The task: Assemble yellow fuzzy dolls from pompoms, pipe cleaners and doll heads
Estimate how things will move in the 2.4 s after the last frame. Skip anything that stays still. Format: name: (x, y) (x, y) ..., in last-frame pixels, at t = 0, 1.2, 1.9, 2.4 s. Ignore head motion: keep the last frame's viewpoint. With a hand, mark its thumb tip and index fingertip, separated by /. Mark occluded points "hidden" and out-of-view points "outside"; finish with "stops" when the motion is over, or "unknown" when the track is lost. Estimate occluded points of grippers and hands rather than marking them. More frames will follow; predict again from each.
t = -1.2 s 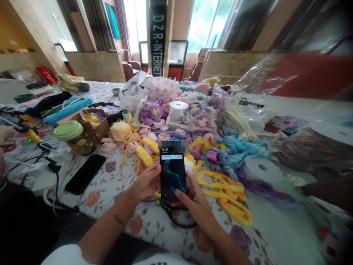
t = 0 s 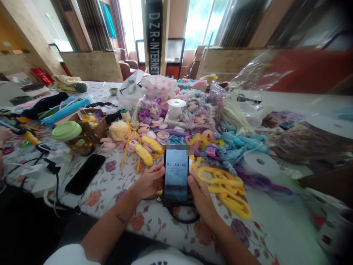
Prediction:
smartphone with lit screen: (176, 176) (173, 173) (171, 171) (154, 168)
left hand: (166, 168)/(171, 164) (161, 164)/(168, 162) (159, 162)/(167, 160) (143, 161)/(149, 158)

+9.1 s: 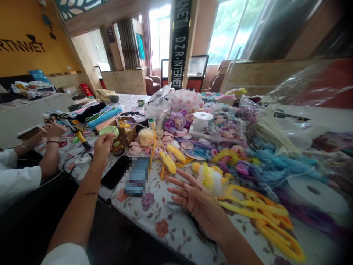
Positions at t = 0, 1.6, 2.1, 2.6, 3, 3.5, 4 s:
white charging cable: (113, 132) (122, 156) (127, 155) stops
doll head with yellow fuzzy trim: (211, 179) (211, 179) (211, 179) (211, 179) (211, 179) (213, 183) (220, 176)
left hand: (113, 134)/(116, 137) (119, 162)/(117, 155) (143, 195)/(128, 172) (139, 191)/(126, 170) (140, 187)/(131, 168) (208, 196)/(201, 166) (213, 184)/(205, 164)

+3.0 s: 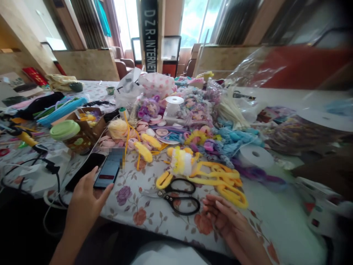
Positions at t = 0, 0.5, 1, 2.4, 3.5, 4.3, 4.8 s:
doll head with yellow fuzzy trim: (181, 161) (184, 163) (189, 156) (194, 162) (198, 160) (200, 167) (202, 159)
left hand: (112, 183)/(99, 166) (179, 176)/(173, 150) (182, 165)/(175, 147) (172, 145)/(172, 148) (185, 160)/(189, 147) (192, 170)/(198, 151) (192, 177)/(177, 150)
right hand: (215, 200)/(208, 195) (196, 176)/(202, 158) (193, 168)/(200, 153) (213, 168)/(198, 155) (215, 166)/(201, 155) (221, 168)/(202, 163) (222, 163)/(206, 153)

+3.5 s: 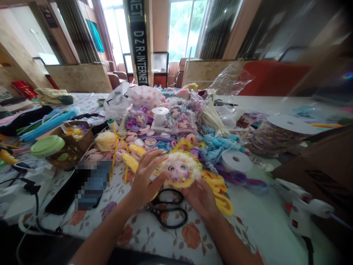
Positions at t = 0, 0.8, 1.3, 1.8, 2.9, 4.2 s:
doll head with yellow fuzzy trim: (179, 169) (181, 176) (185, 168) (177, 172) (171, 173) (173, 174)
left hand: (166, 171)/(168, 157) (172, 180)/(176, 161) (173, 187)/(159, 161) (177, 185)/(162, 162) (165, 187)/(156, 159) (172, 183)/(163, 158)
right hand: (195, 173)/(183, 163) (201, 176)/(184, 171) (202, 171)/(187, 161) (192, 174)/(183, 168) (173, 174)/(173, 164) (178, 182)/(178, 168)

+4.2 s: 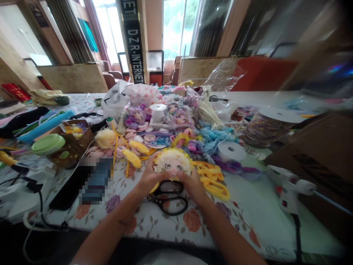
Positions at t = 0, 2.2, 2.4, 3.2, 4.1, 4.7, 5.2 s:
doll head with yellow fuzzy trim: (173, 165) (174, 163) (174, 163) (157, 156) (170, 165) stops
left hand: (172, 172)/(163, 151) (162, 171)/(164, 170) (163, 172)/(158, 160) (157, 159)/(160, 155) (177, 187)/(178, 165) (176, 182)/(177, 163) (176, 180)/(175, 162)

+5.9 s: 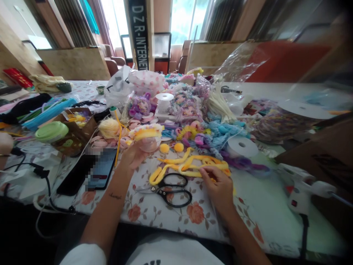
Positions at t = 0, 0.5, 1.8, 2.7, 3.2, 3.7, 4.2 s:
doll head with yellow fuzzy trim: (148, 138) (128, 135) (145, 140) (143, 140) (160, 135) (164, 142) (170, 145)
yellow pompom: (164, 148) (164, 148) (164, 148) (168, 150) (179, 165) (171, 161) (166, 189)
yellow pompom: (179, 147) (179, 147) (189, 150) hidden hidden hidden hidden
small lilac bow: hidden hidden hidden hidden (184, 160) (178, 161) (168, 170)
left hand: (146, 139)/(147, 132) (122, 134)/(126, 129) (142, 141)/(143, 137) (141, 140)/(143, 135) (158, 136)/(161, 133) (164, 144)/(165, 139) (171, 149)/(173, 144)
right hand: (202, 168)/(201, 169) (187, 162)/(185, 161) (188, 150)/(184, 149) (180, 150)/(181, 152) (185, 160)/(181, 161) (179, 163)/(180, 156) (174, 168)/(171, 169)

